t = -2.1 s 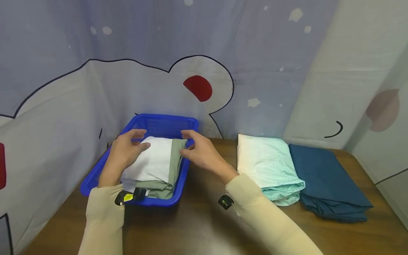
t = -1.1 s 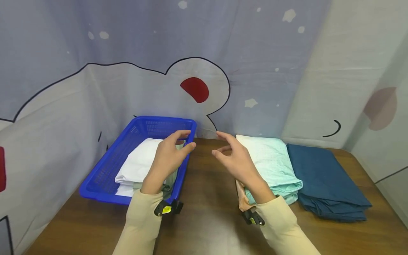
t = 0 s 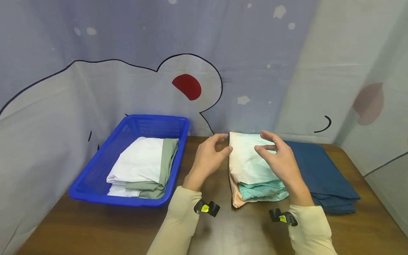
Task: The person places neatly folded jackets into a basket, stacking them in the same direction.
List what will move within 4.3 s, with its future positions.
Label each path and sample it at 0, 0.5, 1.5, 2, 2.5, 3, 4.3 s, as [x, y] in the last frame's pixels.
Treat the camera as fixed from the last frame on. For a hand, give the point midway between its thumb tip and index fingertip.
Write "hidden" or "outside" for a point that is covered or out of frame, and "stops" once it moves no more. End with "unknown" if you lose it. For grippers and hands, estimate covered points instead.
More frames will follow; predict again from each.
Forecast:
mint and peach folded jacket: [257, 166] [257, 166] [257, 166] [252, 167] [249, 168] [248, 168] [249, 156]
left hand: [227, 141] [230, 145] [230, 157] [229, 161] [226, 161] [225, 158] [223, 143]
right hand: [255, 139] [268, 139] [271, 158] [266, 159] [261, 156] [262, 153] [266, 141]

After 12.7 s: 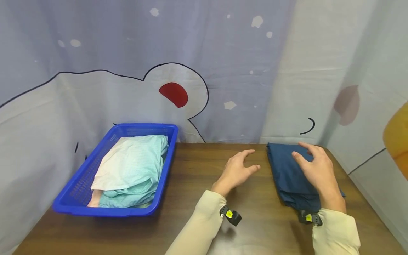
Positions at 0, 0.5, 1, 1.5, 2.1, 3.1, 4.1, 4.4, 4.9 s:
dark blue folded jacket: [300, 176] [300, 176] [291, 175] [280, 177] [271, 178] [266, 169] [254, 161] [245, 159] [233, 154]
left hand: [254, 156] [270, 166] [267, 167] [258, 168] [251, 168] [245, 158] [232, 149] [224, 148] [211, 142]
right hand: [292, 147] [309, 157] [303, 168] [289, 169] [281, 165] [278, 154] [269, 148] [262, 146] [252, 140]

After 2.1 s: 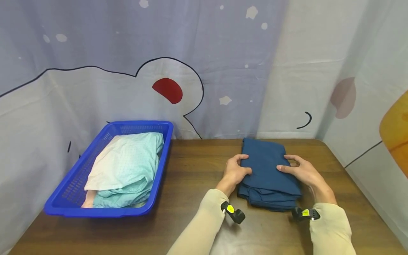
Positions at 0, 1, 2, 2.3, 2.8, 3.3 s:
dark blue folded jacket: [268, 174] [262, 165] [250, 157] [242, 156] [229, 151] [210, 146]
left hand: [247, 164] [242, 154] [228, 145] [220, 145] [207, 139] [190, 134]
right hand: [278, 160] [275, 150] [266, 144] [259, 142] [248, 136] [232, 133]

